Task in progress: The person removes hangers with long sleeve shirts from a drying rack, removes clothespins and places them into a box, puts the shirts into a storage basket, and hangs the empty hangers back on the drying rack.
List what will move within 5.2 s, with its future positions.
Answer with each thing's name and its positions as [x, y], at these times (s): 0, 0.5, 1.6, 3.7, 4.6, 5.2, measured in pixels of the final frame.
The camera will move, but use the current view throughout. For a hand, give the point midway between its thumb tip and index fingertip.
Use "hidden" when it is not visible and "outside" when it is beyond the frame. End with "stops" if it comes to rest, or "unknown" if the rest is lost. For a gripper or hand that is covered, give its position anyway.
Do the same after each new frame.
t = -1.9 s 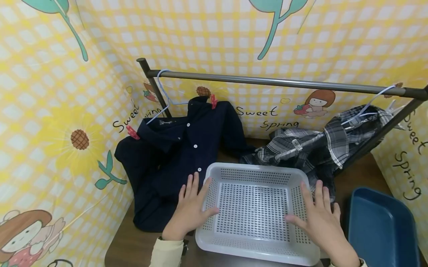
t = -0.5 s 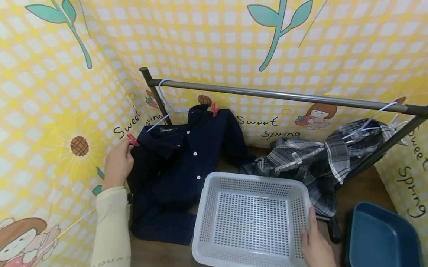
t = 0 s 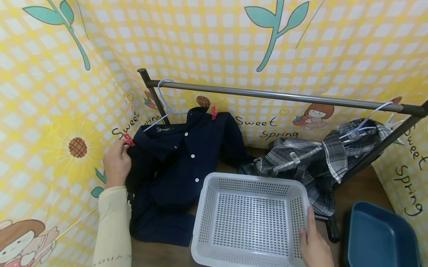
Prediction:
navy long sleeve shirt: [177, 170] [176, 169] [175, 169] hidden [183, 188] [192, 201]
light blue wire hanger: [167, 115] [166, 112] [163, 111] hidden [164, 131] [186, 153]
red clothespin: [213, 112] [214, 110] [213, 109] hidden [238, 144] [254, 169]
red clothespin: [128, 139] [126, 138] [119, 139] hidden [108, 160] [128, 177]
left hand: [122, 142] [120, 139] [113, 141] unknown
right hand: [299, 217] [298, 217] [299, 218] [304, 220] [300, 204] [274, 182]

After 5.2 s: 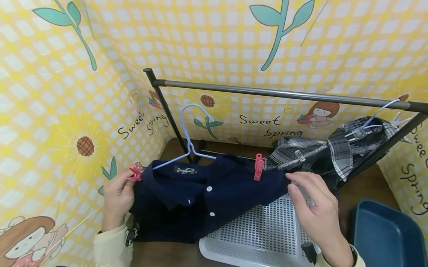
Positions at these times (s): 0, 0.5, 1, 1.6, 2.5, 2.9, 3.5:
navy long sleeve shirt: [197, 199] [205, 205] [211, 207] [213, 207] [219, 209] stops
light blue wire hanger: [191, 151] [207, 164] [216, 169] [219, 174] [223, 177] stops
red clothespin: [258, 167] [269, 182] [274, 183] [278, 186] [303, 180] [331, 185] [355, 195]
red clothespin: [135, 174] [148, 182] [159, 183] [164, 185] [168, 185] stops
left hand: [132, 175] [144, 182] [153, 185] [155, 187] [160, 187] stops
right hand: [279, 179] [261, 170] [263, 173] [268, 182] [298, 174] [319, 175] [340, 188]

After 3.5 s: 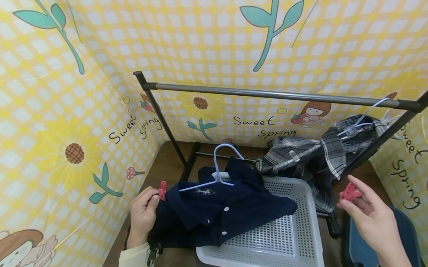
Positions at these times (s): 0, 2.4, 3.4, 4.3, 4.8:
navy long sleeve shirt: [215, 213] [215, 215] [213, 216] [230, 209] [232, 209]
light blue wire hanger: [218, 180] [222, 184] [224, 184] [229, 187] [233, 187]
red clothespin: [349, 194] [359, 247] stops
red clothespin: [163, 191] [167, 194] [168, 195] [172, 196] [174, 194]
left hand: [154, 194] [157, 197] [158, 198] [161, 199] [164, 198]
right hand: [335, 186] [344, 225] [244, 199] [165, 202] [164, 190]

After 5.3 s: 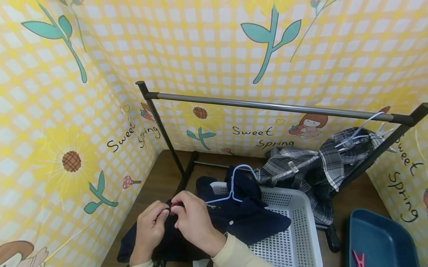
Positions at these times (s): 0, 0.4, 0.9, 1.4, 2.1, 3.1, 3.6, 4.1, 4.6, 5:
navy long sleeve shirt: [231, 220] [231, 219] [197, 236] [208, 228] [215, 225] stops
light blue wire hanger: [231, 197] [229, 196] [228, 194] [225, 194] [226, 194] [223, 194] [222, 193] [224, 198] [225, 197] [215, 192]
red clothespin: [174, 208] [178, 200] [191, 205] [243, 199] [301, 213] hidden hidden hidden outside outside
left hand: [163, 208] [162, 208] [160, 207] [159, 207] [159, 206] [157, 207] [157, 207] [156, 206] [155, 207] [150, 205]
right hand: [166, 204] [168, 197] [182, 199] [229, 192] [287, 205] unknown

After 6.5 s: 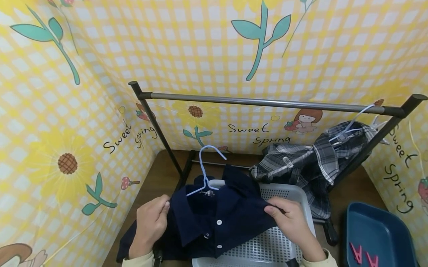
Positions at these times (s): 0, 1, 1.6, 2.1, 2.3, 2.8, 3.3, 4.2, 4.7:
light blue wire hanger: [207, 185] [197, 191] [182, 190] [164, 191] [162, 188] [158, 187] [177, 191] [202, 193] [209, 188]
left hand: [162, 204] [173, 201] [162, 199] [150, 198] [149, 196] [147, 195] [161, 196] [173, 201] [168, 202]
right hand: [257, 207] [246, 213] [262, 202] [268, 203] [267, 206] [261, 214] [265, 203] [274, 207] [282, 202]

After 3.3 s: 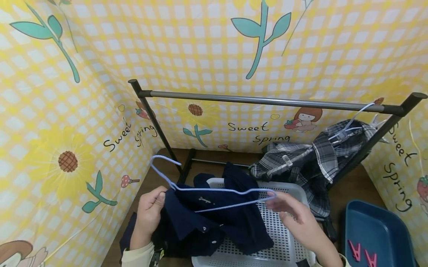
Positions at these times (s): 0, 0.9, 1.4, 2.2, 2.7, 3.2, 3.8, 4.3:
light blue wire hanger: [177, 189] [202, 191] [208, 186] [222, 169] [235, 151] [252, 126] [196, 129] [160, 124]
left hand: [161, 194] [173, 199] [168, 200] [144, 195] [133, 198] [137, 199] stops
right hand: [264, 201] [273, 205] [281, 200] [298, 187] [304, 174] [291, 143] [223, 163] [188, 154]

